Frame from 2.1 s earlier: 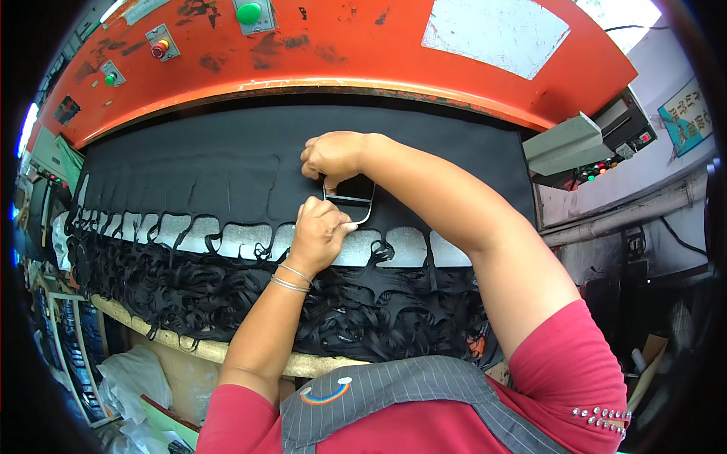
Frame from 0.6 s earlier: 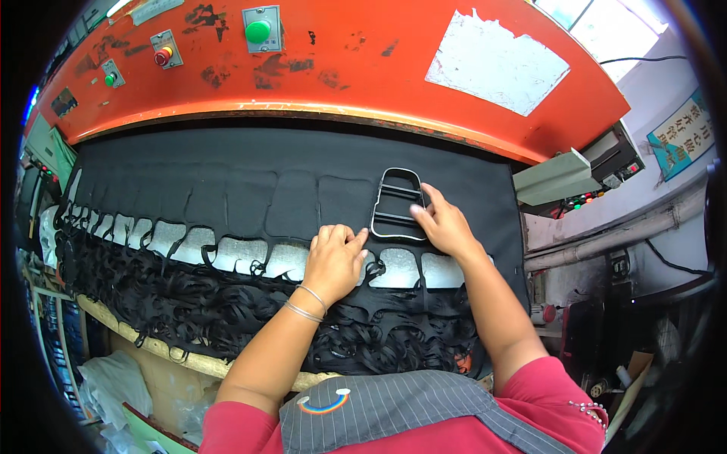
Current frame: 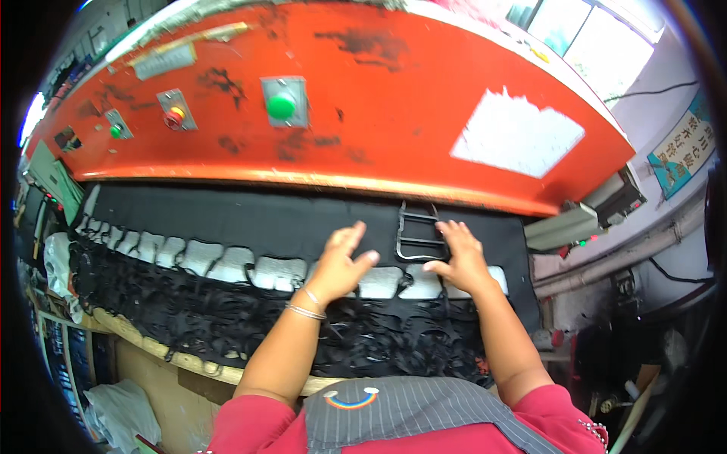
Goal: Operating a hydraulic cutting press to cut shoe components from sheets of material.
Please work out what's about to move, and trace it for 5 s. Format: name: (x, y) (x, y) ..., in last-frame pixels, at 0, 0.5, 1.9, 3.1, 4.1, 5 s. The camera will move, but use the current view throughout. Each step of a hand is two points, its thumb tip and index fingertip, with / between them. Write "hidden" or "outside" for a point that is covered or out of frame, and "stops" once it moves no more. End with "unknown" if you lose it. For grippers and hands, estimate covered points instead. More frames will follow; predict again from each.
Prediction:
metal cutting die: (420, 232) hidden (409, 213) (420, 224) (461, 231) (460, 200)
left hand: (371, 257)/(360, 225) (99, 143)/(88, 139) (392, 254)/(389, 241) (421, 245)/(415, 239) (441, 279)/(437, 255) (148, 147)/(127, 153)
right hand: (426, 266)/(444, 227) (261, 101)/(281, 90) (373, 224)/(382, 226) (398, 214)/(401, 230) (454, 274)/(467, 242) (315, 193)/(334, 165)

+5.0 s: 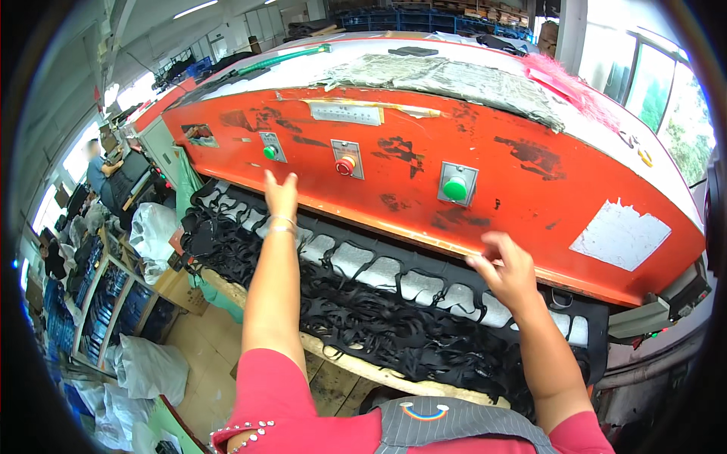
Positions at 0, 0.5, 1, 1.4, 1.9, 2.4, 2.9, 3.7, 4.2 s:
metal cutting die: (559, 297) (559, 297) (559, 297) (564, 265) (553, 280) (569, 297) (588, 287) (576, 290) (592, 282)
black fabric sheet with cut-out scrap: (369, 263) (369, 263) (449, 271) (453, 277) stops
sliding cutting board with taped edge: (358, 293) (358, 293) (428, 291) (416, 308) (389, 318) stops
left hand: (293, 173)/(266, 169) (348, 253)/(346, 255) (437, 345)/(427, 345) (430, 332)/(421, 330) (505, 332)/(504, 326) (530, 349)/(529, 336) (549, 319)/(551, 298) (549, 322)/(553, 300) (357, 179)/(329, 167)
right hand: (469, 262)/(486, 242) (424, 320)/(441, 311) (447, 370)/(451, 351) (538, 302)/(550, 275) (538, 319)/(534, 295) (557, 333)/(555, 315) (596, 263)/(588, 266) (565, 321)/(577, 302) (534, 296)/(544, 275)

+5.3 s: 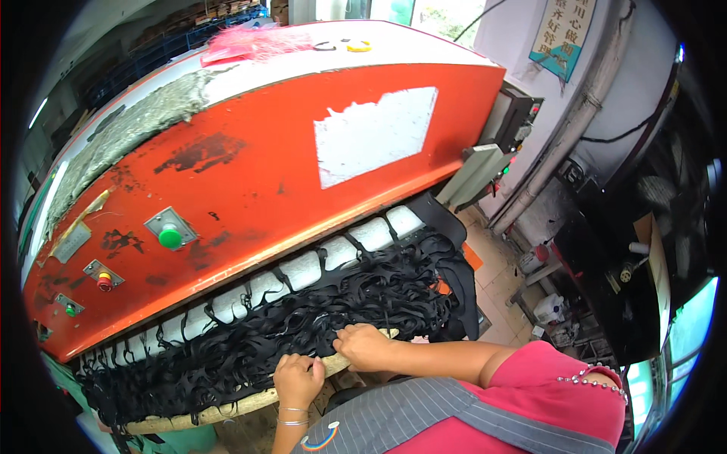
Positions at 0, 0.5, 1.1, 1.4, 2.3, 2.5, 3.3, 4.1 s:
green hammer: (40, 231) (40, 231) (40, 231) (40, 231) (40, 231) (40, 231) (44, 233) (55, 340)
black fabric sheet with cut-out scrap: (278, 293) (257, 324) stops
sliding cutting board with taped edge: (284, 316) (294, 365) (270, 370) stops
left hand: (318, 362)/(313, 367) (354, 418)/(347, 428) (345, 426)/(343, 435) (353, 429)/(352, 438) outside outside outside (180, 444)/(181, 448)
right hand: (355, 366)/(344, 348) (402, 279)/(399, 245) (422, 284)/(414, 260) (424, 281)/(420, 260) (93, 362)/(84, 335) (49, 322)/(45, 298) unknown

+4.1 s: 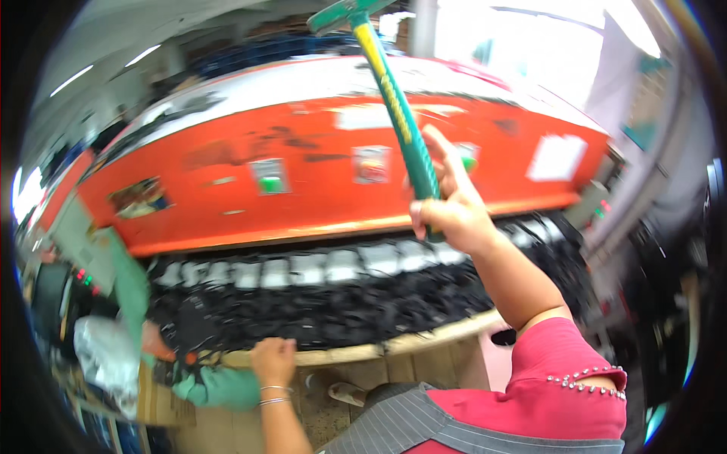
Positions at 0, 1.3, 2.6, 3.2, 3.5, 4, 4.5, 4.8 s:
metal cutting die: hidden (525, 208) (525, 208) (522, 203) (525, 203) (550, 252) (561, 250) (561, 250)
green hammer: (392, 102) (566, 243) (523, 84) stops
stack of black cut fabric pieces: hidden hidden hidden hidden hidden (522, 207) (530, 180) (522, 193)
black fabric sheet with cut-out scrap: (346, 276) (491, 236) (459, 239) stops
sliding cutting board with taped edge: (346, 295) (464, 268) (417, 292) (404, 316) stops
left hand: (292, 343)/(284, 350) (467, 302)/(460, 314) (472, 314)/(476, 306) (519, 239)/(514, 235) (527, 191)/(522, 192) (519, 207)/(507, 197) (524, 179)/(523, 174) (518, 197)/(515, 200)
right hand: (417, 207)/(422, 137) (571, 272)/(575, 267) (531, 123)/(522, 125) (524, 209)/(525, 210) (528, 205)/(525, 209) (568, 265)/(565, 261) (533, 180)/(526, 186) (518, 185)/(510, 198)

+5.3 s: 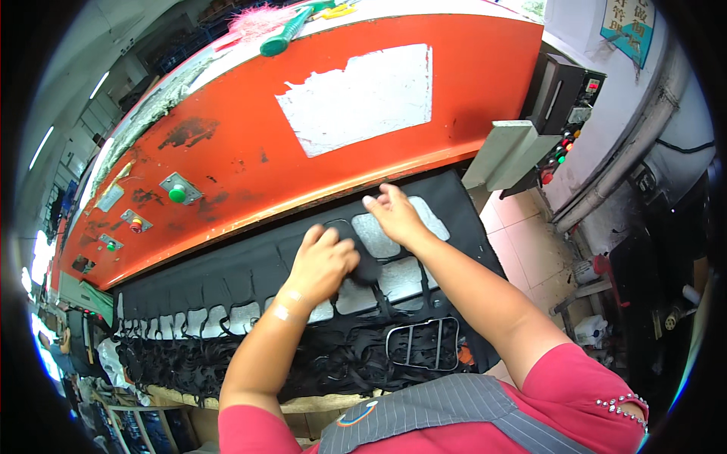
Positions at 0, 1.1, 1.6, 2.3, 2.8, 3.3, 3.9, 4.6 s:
stack of black cut fabric pieces: (353, 252) (267, 285) (319, 255) (299, 258) (251, 334) (282, 275) (213, 362) (231, 274)
left hand: (343, 265)/(345, 267) (248, 279)/(264, 274) (307, 262)/(315, 260) (299, 251)/(308, 250) (231, 326)/(239, 318) (274, 271)/(274, 257) (208, 367)/(204, 359) (236, 282)/(240, 278)
right hand: (365, 202)/(384, 188) (313, 234)/(336, 234) (324, 218)/(354, 225) (309, 202)/(308, 215) (277, 246)/(302, 240) (291, 247)/(284, 249) (279, 277)/(294, 268) (258, 233)/(259, 243)

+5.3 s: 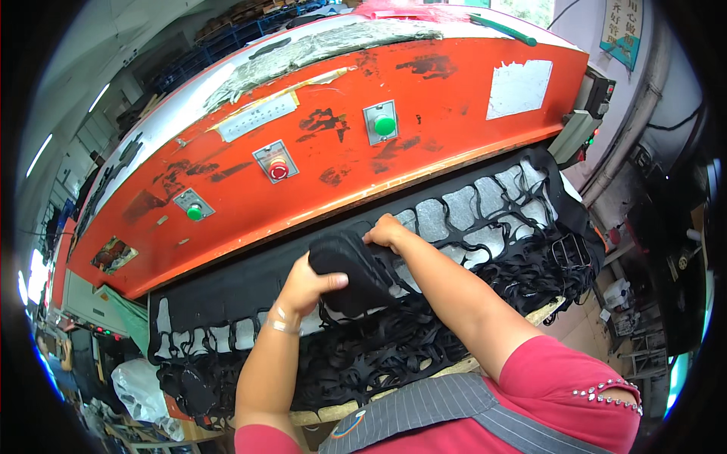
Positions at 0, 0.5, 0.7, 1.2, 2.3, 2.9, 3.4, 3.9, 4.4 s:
stack of black cut fabric pieces: (351, 272) (364, 249) (341, 281) (336, 259) (269, 278) (298, 267) (270, 325) (303, 281) (201, 312)
left hand: (347, 281)/(344, 248) (365, 250)/(356, 227) (329, 284)/(326, 253) (335, 261)/(332, 239) (266, 299)/(259, 269) (301, 280)/(305, 280) (271, 341)/(270, 299) (297, 293)/(288, 268) (209, 326)/(175, 282)
right hand: (360, 240)/(375, 231) (366, 213)/(361, 231) (357, 240)/(378, 240) (361, 233)/(367, 224) (324, 240)/(343, 238) (326, 225)/(342, 227) (291, 263)/(305, 257) (314, 242)/(305, 249) (277, 253)/(297, 240)

